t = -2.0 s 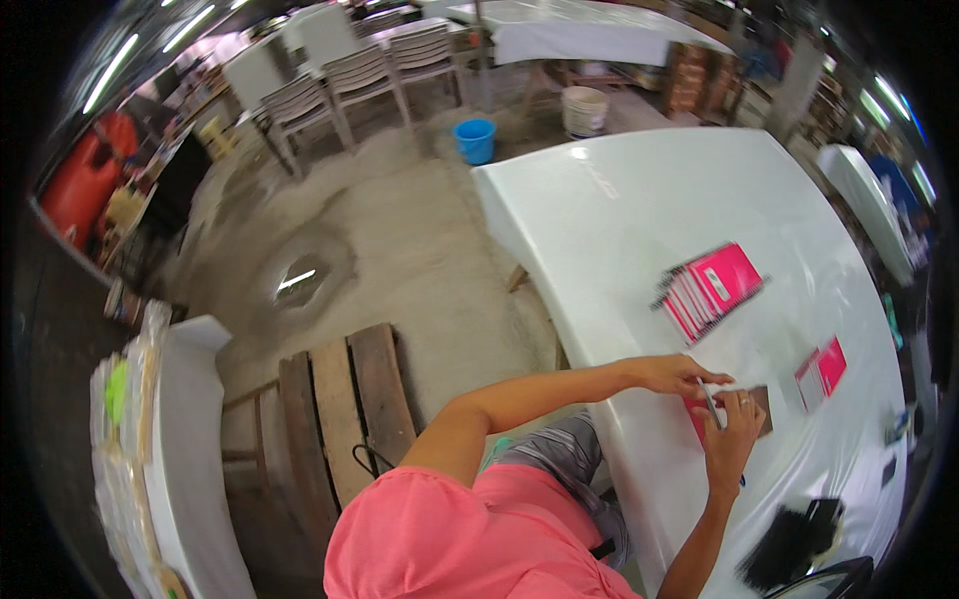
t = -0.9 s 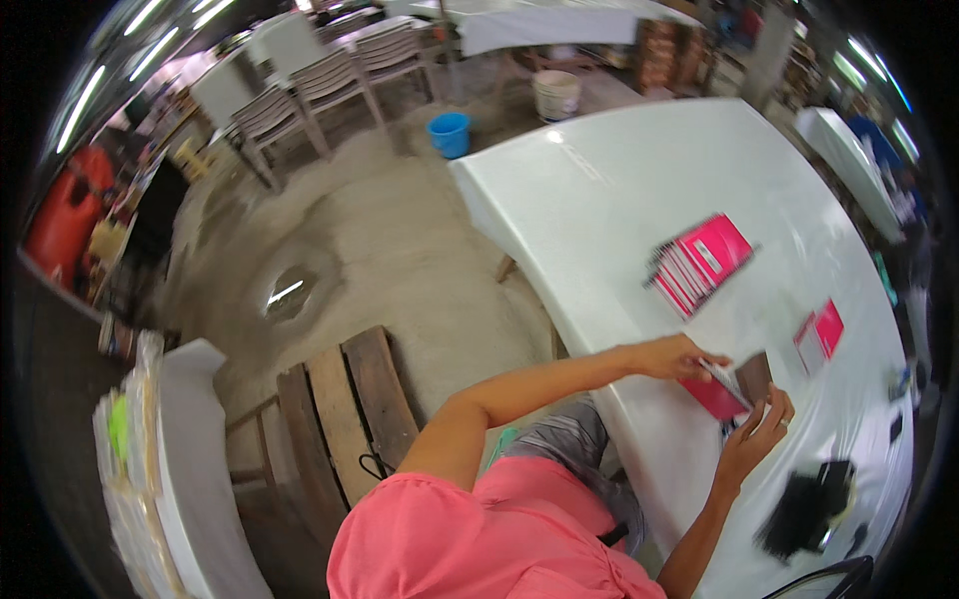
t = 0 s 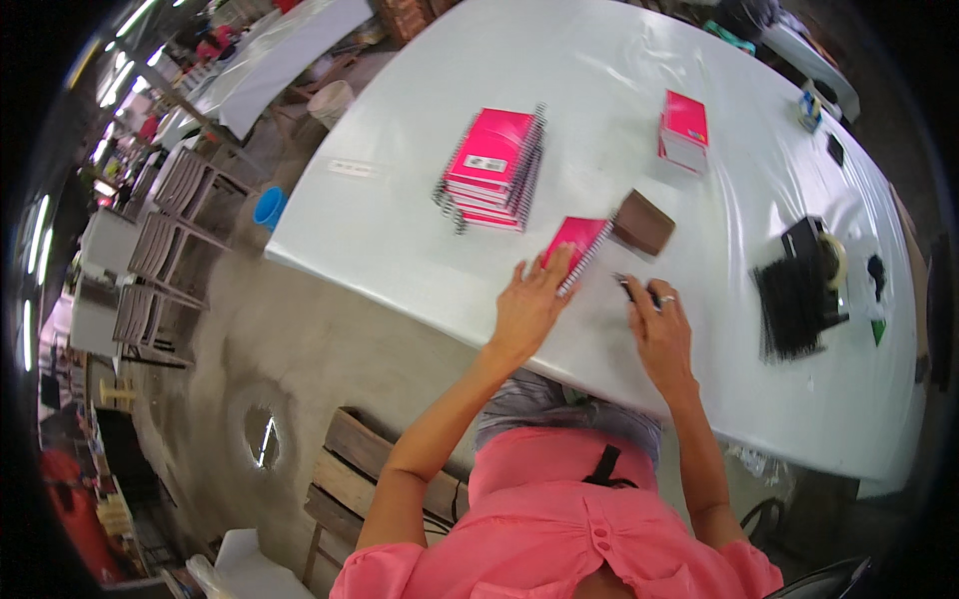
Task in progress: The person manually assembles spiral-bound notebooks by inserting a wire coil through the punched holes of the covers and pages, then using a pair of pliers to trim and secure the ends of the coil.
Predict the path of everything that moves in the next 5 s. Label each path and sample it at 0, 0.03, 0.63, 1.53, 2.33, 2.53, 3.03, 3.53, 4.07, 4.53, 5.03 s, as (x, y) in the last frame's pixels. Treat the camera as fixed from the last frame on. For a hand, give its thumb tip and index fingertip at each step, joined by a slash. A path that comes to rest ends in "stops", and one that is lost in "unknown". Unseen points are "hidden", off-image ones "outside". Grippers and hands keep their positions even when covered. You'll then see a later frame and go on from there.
pink notebook: (575, 249) (573, 249) (574, 242) (535, 159) (488, 145) stops
pink notebook: (685, 117) (685, 117) (685, 117) (685, 117) (685, 117) (685, 117) (675, 116) (693, 102) (571, 307) (608, 306) (607, 309)
blue-handled pliers: (638, 291) (627, 297) (592, 302) (648, 288) stops
left hand: (574, 289)/(568, 245) (574, 289)/(567, 245) (565, 283)/(556, 238) (474, 137)/(480, 106) (487, 135)/(474, 111) (474, 124)/(478, 131) (448, 118)/(421, 90) (547, 176)/(516, 97) (559, 314)/(555, 247) (609, 316)/(615, 259) (614, 318)/(628, 266)
right hand: (631, 310)/(634, 279) (625, 313)/(630, 282) (580, 322)/(582, 289) (550, 206)/(546, 161) (678, 119)/(681, 113) (544, 146)/(565, 137) (674, 119)/(712, 133) (706, 118)/(718, 115) (586, 316)/(597, 306) (602, 312)/(603, 292) (766, 246)/(781, 246)

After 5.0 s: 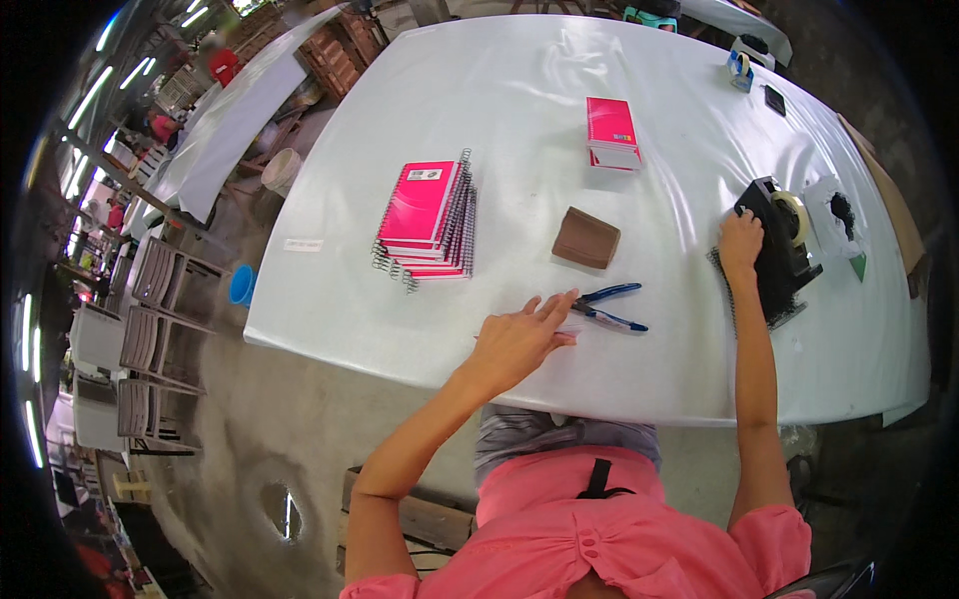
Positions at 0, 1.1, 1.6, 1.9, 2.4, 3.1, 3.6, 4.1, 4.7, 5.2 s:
pink notebook: (563, 335) (563, 330) (566, 327) (555, 306) (544, 331) (557, 321) (558, 315) (557, 315) (557, 328) (557, 333)
black wire coil: hidden (735, 249) (666, 309) (613, 317) (637, 323) (630, 321) (629, 319) (621, 310) (616, 339) (619, 346)
left hand: (574, 341)/(577, 288) (578, 330)/(575, 283) (561, 326)/(566, 284) (549, 316)/(545, 280) (538, 351)/(525, 269) (530, 325)/(549, 281) (543, 315)/(552, 279) (541, 313)/(546, 281) (541, 334)/(559, 297) (544, 345)/(561, 285)
right hand: (722, 222)/(737, 218) (733, 248)/(735, 243) (618, 304)/(619, 291) (591, 328)/(587, 318) (572, 350)/(568, 344) (594, 309)/(585, 276) (595, 295)/(593, 287) (583, 306)/(578, 297) (601, 304)/(609, 297) (612, 252)/(598, 244)

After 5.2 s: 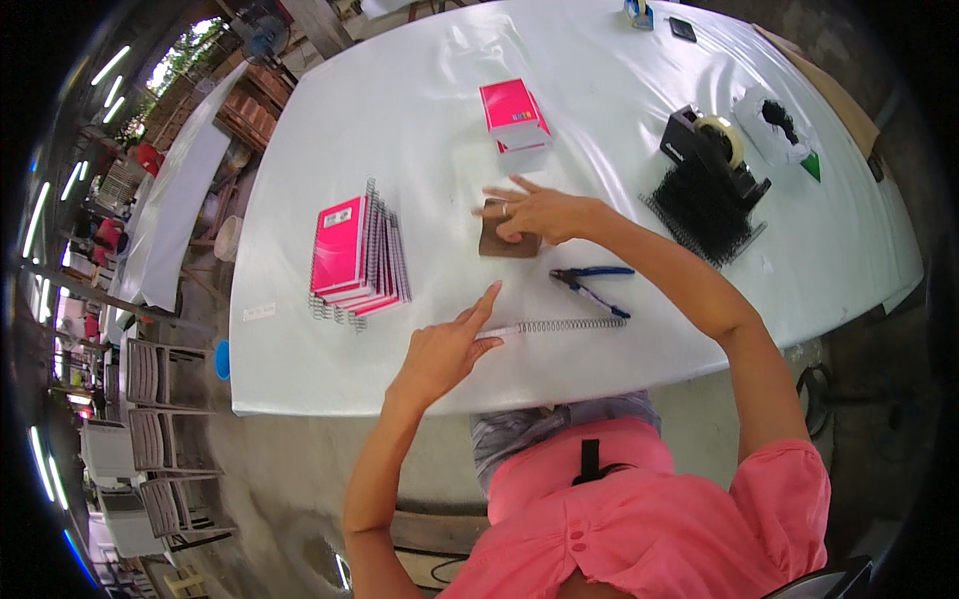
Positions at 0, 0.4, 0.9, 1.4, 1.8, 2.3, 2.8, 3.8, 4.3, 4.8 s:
pink notebook: (494, 334) (493, 329) (486, 327) (484, 320) (480, 320) (480, 321) (483, 325) (473, 273) (472, 270) (469, 251)
blue-handled pliers: (590, 285) (590, 285) (590, 285) (590, 285) (590, 285) (590, 285) (590, 285) (555, 306) (516, 319) (539, 298)
brown pad: (508, 231) (518, 302) (513, 300) (503, 290) (492, 294) (477, 298) (465, 306) (498, 269) stops
black wire coil: (571, 325) (573, 326) (546, 310) (541, 307) (524, 305) (505, 307) (499, 317) (493, 273) (490, 269) (478, 253)
left hand: (496, 345)/(495, 283) (509, 335)/(457, 254) (505, 333)/(456, 244) (487, 326)/(454, 244) (477, 330)/(432, 255) (468, 325)/(405, 272) (471, 326)/(403, 274) (499, 305)/(481, 270) (495, 304)/(475, 266) (472, 287)/(457, 245)
right hand: (543, 232)/(525, 230) (516, 315)/(508, 304) (511, 315)/(505, 299) (499, 305)/(499, 290) (495, 296)/(477, 293) (478, 305)/(467, 299) (462, 315)/(459, 307) (556, 322)/(551, 290) (519, 338)/(516, 309) (537, 296)/(531, 302)

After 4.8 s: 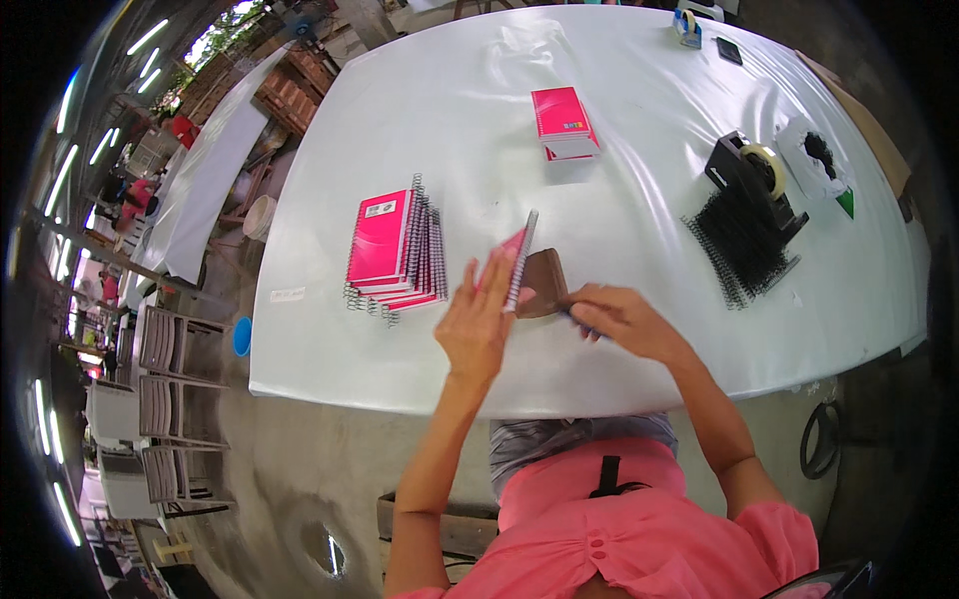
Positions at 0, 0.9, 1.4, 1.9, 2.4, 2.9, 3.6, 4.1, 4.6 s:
pink notebook: (511, 258) (376, 237) stops
pink notebook: (559, 111) (551, 113) (530, 151) (555, 323) (555, 332) (556, 335) (556, 336) (553, 349) (555, 341)
blue-handled pliers: (578, 311) (640, 271) stops
brown pad: (541, 283) (541, 283) (541, 283) (541, 283) (541, 283) (541, 283) (541, 283) (533, 287) (593, 313)
black wire coil: (521, 261) (403, 228) stops
black wire coil: hidden hidden hidden hidden (691, 223) (610, 297) (589, 312) (610, 337) (620, 332)
left hand: (511, 293)/(502, 250) (403, 278)/(378, 233) (475, 246)/(400, 205) (524, 324)/(535, 279) (538, 332)/(545, 289) (539, 330)/(546, 287) (538, 337)/(546, 292) (550, 362)/(556, 298) (538, 354)/(524, 279)
right hand: (576, 309)/(568, 315) (561, 115)/(586, 114) (554, 171)/(556, 177) (670, 237)/(670, 230) (689, 225)/(683, 209) (584, 313)/(577, 299) (586, 321)/(579, 313) (554, 321)/(552, 288) (620, 325)/(582, 315)

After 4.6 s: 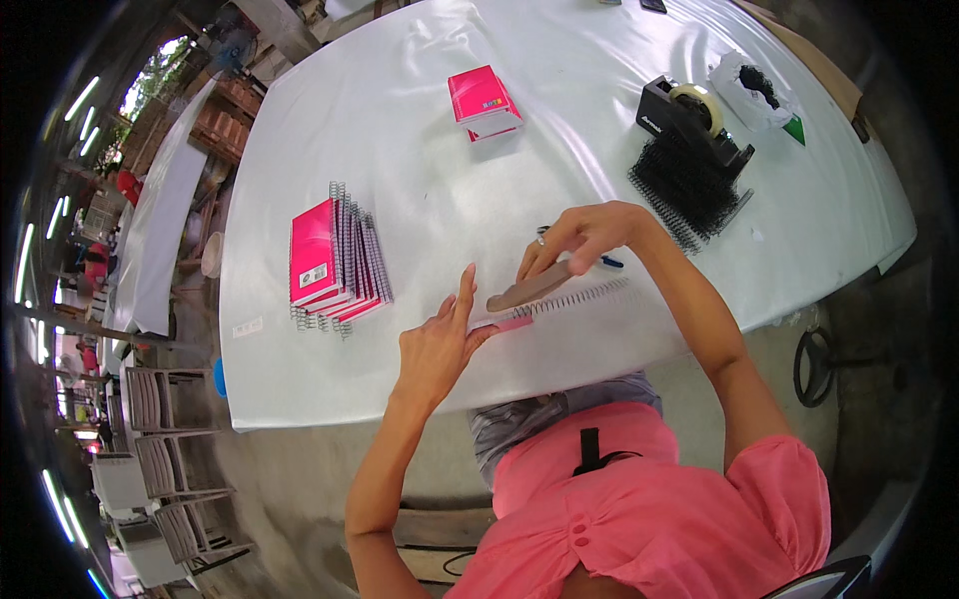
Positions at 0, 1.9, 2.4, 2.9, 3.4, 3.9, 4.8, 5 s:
pink notebook: (502, 320) (491, 325) (490, 325) (456, 243) (487, 254) (479, 248) (294, 239) (309, 254)
blue-handled pliers: (599, 258) (599, 258) (599, 258) (573, 237) (525, 313) (519, 315) (604, 229) (604, 229)
brown pad: (530, 286) (489, 298) (476, 299) (505, 247) stops
black wire coil: (569, 299) (523, 317) (498, 319) (467, 250) (499, 261) (494, 250) (359, 239) (334, 238)
left hand: (494, 336)/(463, 264) (488, 331)/(412, 272) (484, 330)/(407, 277) (470, 293)/(441, 245) (498, 299)/(472, 253) (471, 294)/(457, 247) (262, 248)/(262, 229) (300, 261)/(295, 244)
right hand: (566, 292)/(528, 289) (520, 316)/(490, 303) (501, 312)/(478, 295) (579, 267)/(580, 227) (533, 335)/(526, 300) (523, 332)/(519, 330) (337, 243)/(301, 247) (389, 246)/(352, 247)

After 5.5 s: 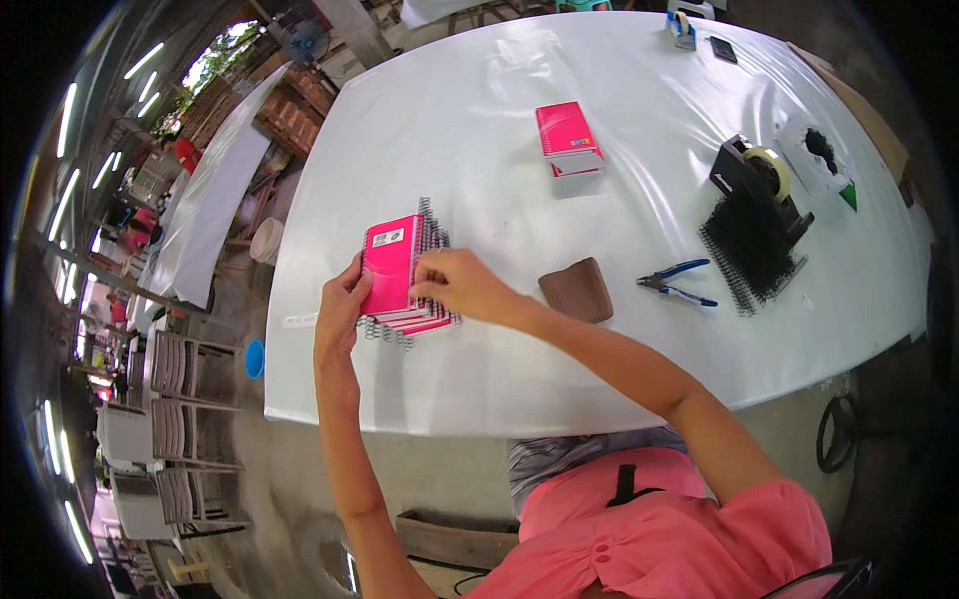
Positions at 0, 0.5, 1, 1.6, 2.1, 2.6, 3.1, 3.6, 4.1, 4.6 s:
pink notebook: (565, 129) (568, 125) (542, 299) (572, 348) stops
black wire coil: hidden hidden hidden (717, 225) (620, 322) (611, 320) (622, 330) (616, 348) (612, 327) (603, 334)
left hand: (371, 270)/(368, 252) (363, 270)/(317, 233) (521, 274)/(515, 240) (562, 351)/(567, 301) (564, 348)/(567, 309) (564, 347)/(568, 308) (563, 345)/(567, 301) (567, 345)/(568, 298) (563, 350)/(568, 304) (563, 355)/(569, 304)
right hand: (421, 279)/(427, 272) (577, 130)/(601, 125) (561, 322)/(563, 322) (719, 231)/(715, 226) (600, 336)/(599, 319) (596, 338)/(592, 324) (605, 334)/(596, 325) (609, 354)/(595, 325) (602, 329)/(592, 318) (598, 345)/(587, 335)

